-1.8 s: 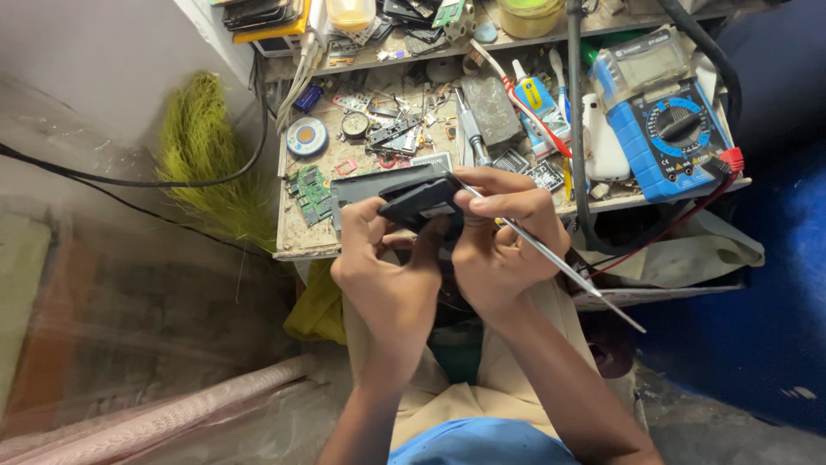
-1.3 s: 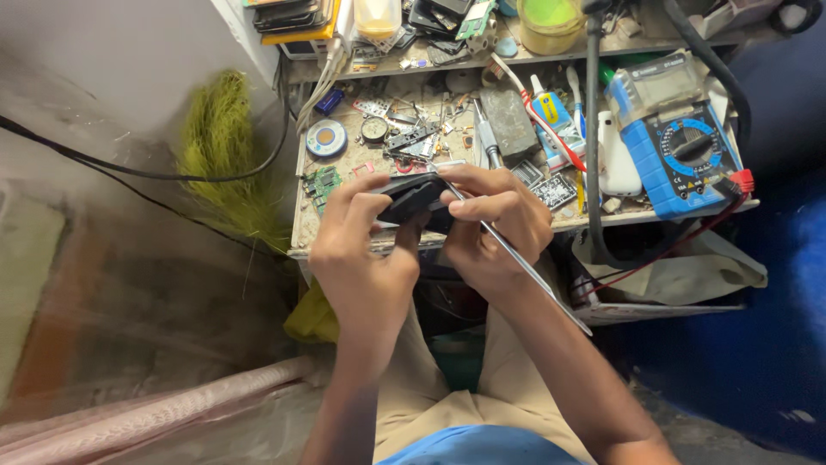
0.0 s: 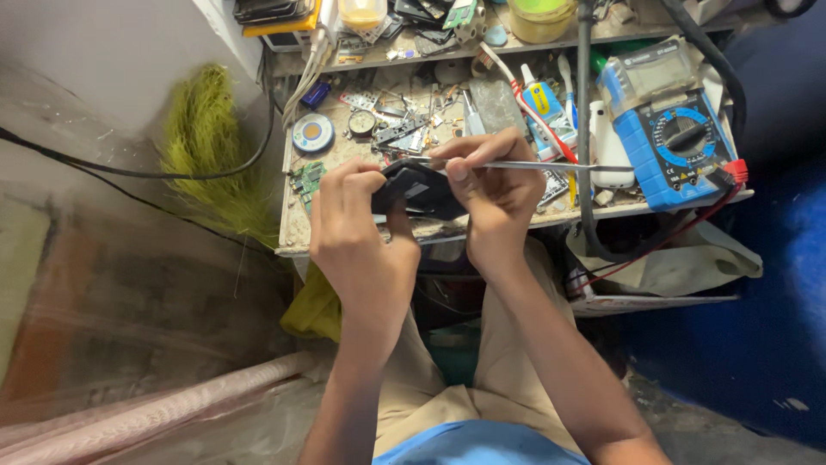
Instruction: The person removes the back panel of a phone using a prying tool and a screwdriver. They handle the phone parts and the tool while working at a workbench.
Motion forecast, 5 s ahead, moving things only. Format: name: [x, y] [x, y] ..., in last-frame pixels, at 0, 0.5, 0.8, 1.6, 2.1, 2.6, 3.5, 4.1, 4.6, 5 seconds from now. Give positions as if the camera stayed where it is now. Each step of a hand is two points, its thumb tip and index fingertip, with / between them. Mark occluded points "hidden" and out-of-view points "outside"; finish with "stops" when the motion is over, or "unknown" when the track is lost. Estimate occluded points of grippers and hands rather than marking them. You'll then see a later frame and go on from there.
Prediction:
black smartphone: [418, 191] [410, 192] [406, 194] [414, 201] [413, 199] [409, 198] [410, 194] [400, 192] [402, 196] [407, 201]
metal prying tool: [523, 165] [534, 156] [515, 122] [424, 85] [515, 114] [537, 154] [512, 141] [516, 185] [519, 185] [513, 139]
left hand: [397, 204]/[379, 181] [388, 203]/[366, 180] [381, 207]/[359, 181] [382, 217]/[365, 190] [380, 211]/[363, 185] [379, 211]/[361, 187] [411, 203]/[371, 187] [419, 192]/[367, 188] [417, 195]/[368, 191] [421, 199]/[369, 196]
right hand: [448, 162]/[472, 163] [444, 168]/[472, 166] [432, 159]/[456, 150] [401, 147]/[410, 130] [443, 156]/[467, 145] [454, 179]/[468, 175] [454, 162]/[474, 160] [448, 180]/[463, 178] [449, 190]/[456, 188] [439, 168]/[462, 170]

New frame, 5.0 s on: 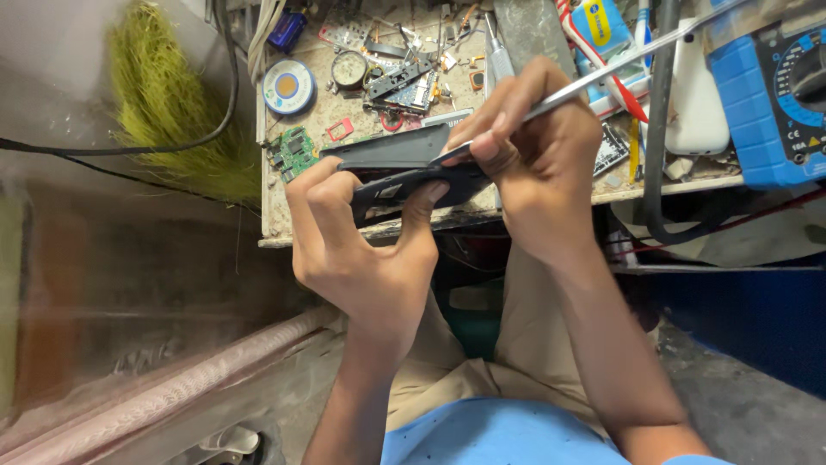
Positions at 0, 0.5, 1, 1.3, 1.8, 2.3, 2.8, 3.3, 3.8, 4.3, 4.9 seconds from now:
black smartphone: [417, 186] [412, 186] [404, 193] [411, 189] [416, 179] [418, 182] [422, 182] [428, 177] [423, 168] [427, 181] [437, 187]
metal prying tool: [587, 81] [633, 157] [574, 257] [564, 70] [593, 52] [646, 165] [571, 78] [518, 52] [549, 59] [636, 95] [613, 91]
left hand: [437, 179]/[360, 187] [435, 184]/[361, 188] [426, 181]/[357, 190] [432, 180]/[354, 184] [436, 173]/[350, 178] [440, 176]/[359, 186] [441, 176]/[361, 191] [445, 168]/[363, 181] [439, 164]/[361, 167] [441, 177]/[361, 172] [447, 185]/[371, 182]
right hand: [464, 131]/[500, 137] [471, 163]/[501, 171] [453, 181]/[468, 197] [469, 150]/[470, 140] [473, 110]/[509, 108] [503, 156]/[528, 173] [506, 132]/[528, 117] [479, 118]/[498, 97] [500, 130]/[508, 117] [514, 159]/[517, 159] [518, 138]/[552, 133]

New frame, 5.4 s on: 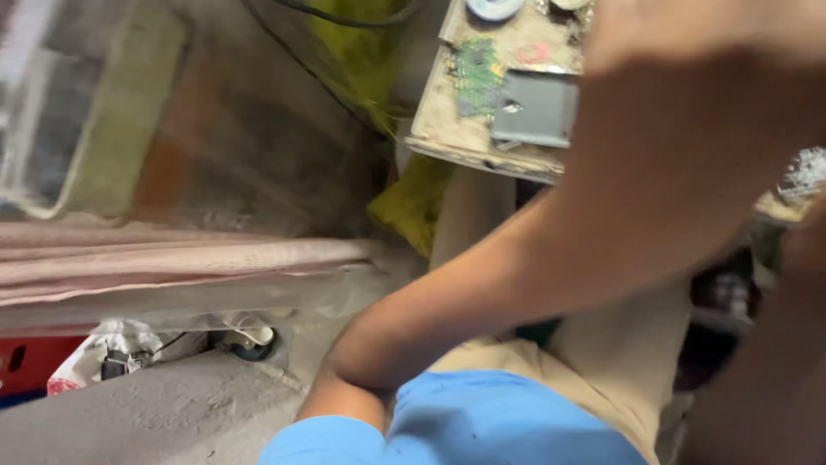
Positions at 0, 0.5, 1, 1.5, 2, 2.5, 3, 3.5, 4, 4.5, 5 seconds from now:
black smartphone: [543, 134] [571, 123] [600, 111] [557, 123] [517, 135] [480, 145] [480, 159] [486, 149] [481, 145] stops
metal prying tool: [721, 96] [756, 101] [792, 106] [766, 100] [739, 94] [708, 86] [733, 132] [695, 132] [675, 136] [666, 134] [686, 109]
left hand: [698, 77]/[660, 10] [792, 56]/outside [596, 121]/[525, 62] unknown
right hand: [705, 38]/[744, 39] [683, 38]/[724, 40] [706, 47]/[749, 52] [523, 71]/[552, 71] [588, 85]/[624, 90] [559, 116]/[588, 128] [600, 128]/[643, 137] [551, 129]/[581, 141] [550, 126]/[577, 133] [549, 123]/[577, 125] [544, 109]/[571, 113]

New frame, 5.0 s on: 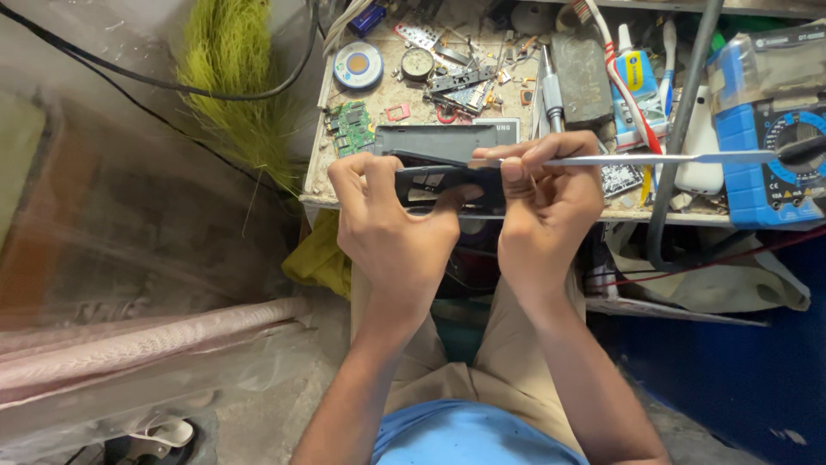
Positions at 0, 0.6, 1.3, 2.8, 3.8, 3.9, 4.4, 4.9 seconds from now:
black smartphone: [447, 181] [457, 172] [458, 178] [463, 170] [464, 174] [462, 174] [456, 171] [472, 177]
metal prying tool: [632, 159] [603, 139] [595, 147] [597, 146] [610, 192] [611, 194] [598, 232] [615, 141]
left hand: [463, 181]/[402, 169] [459, 176]/[423, 150] [474, 187]/[433, 160] [469, 176]/[429, 157] [467, 179]/[430, 170] [466, 179]/[430, 168] [466, 178]/[430, 171] [474, 183]/[432, 176]
right hand: [506, 154]/[531, 158] [507, 150]/[517, 147] [502, 159]/[510, 155] [516, 147]/[540, 158] [515, 168]/[543, 171] [514, 169]/[541, 172] [502, 171]/[524, 184] [543, 147]/[560, 158]

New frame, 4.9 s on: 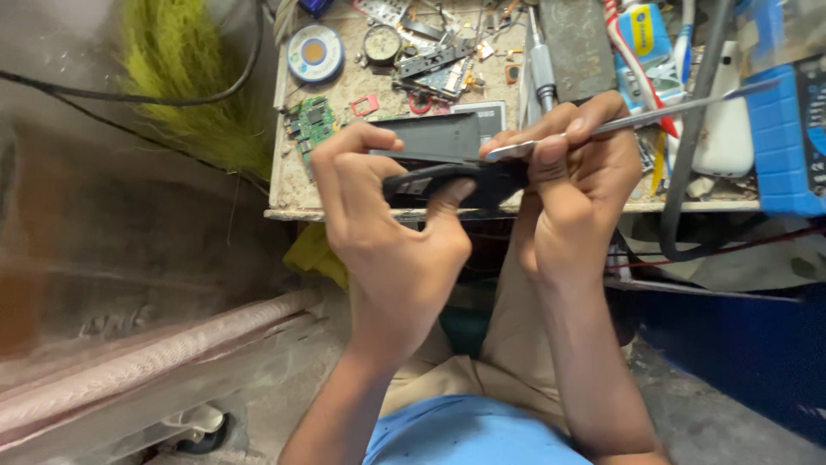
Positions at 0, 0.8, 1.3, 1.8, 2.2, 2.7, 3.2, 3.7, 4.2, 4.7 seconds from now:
black smartphone: [452, 180] [447, 172] [444, 180] [450, 175] [493, 164] [550, 151] [520, 152] [530, 164] [502, 216] [512, 203]
metal prying tool: [632, 120] [660, 176] [639, 163] [653, 184] [663, 176] [629, 224] [587, 205] [654, 169] [630, 199] [632, 214]
left hand: [455, 184]/[399, 188] [462, 169]/[400, 176] [462, 175]/[391, 177] [461, 178]/[394, 162] [486, 164]/[489, 127] [519, 126]/[584, 48] [503, 157]/[481, 92] [547, 257]/[550, 100] [488, 226]/[526, 152] [482, 192]/[527, 145]
right hand: [538, 134]/[562, 143] [531, 155]/[562, 162] [553, 166]/[574, 169] [544, 177]/[566, 178] [580, 162]/[598, 156] [548, 136]/[596, 72] [555, 148]/[578, 114] [570, 130]/[608, 93] [574, 172]/[579, 122] [576, 184]/[581, 138]

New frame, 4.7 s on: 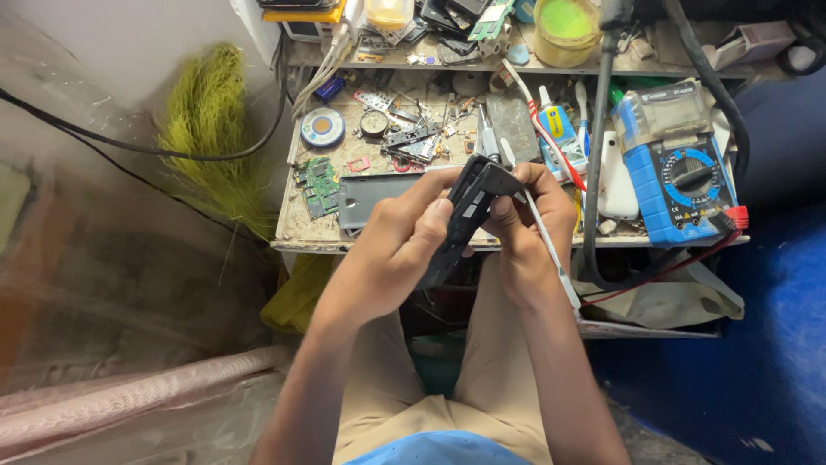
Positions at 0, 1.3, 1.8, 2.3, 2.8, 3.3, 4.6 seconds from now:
black smartphone: [463, 217] [452, 244] [424, 218] [408, 218] [405, 210] [395, 199] [401, 212]
metal prying tool: [539, 226] [517, 225] [577, 294] [585, 335] [584, 293] [520, 343] [526, 321]
left hand: [443, 202]/[470, 179] [431, 230]/[460, 176] [413, 194]/[420, 150] [396, 200]/[386, 149] [391, 196]/[375, 148] [374, 181]/[357, 140] [418, 244]/[347, 140]
right hand: [500, 201]/[507, 183] [476, 203]/[483, 176] [513, 280]/[492, 260] [479, 299]/[504, 293] [468, 279]/[487, 274] [448, 270]/[459, 269] [452, 272]/[463, 227]

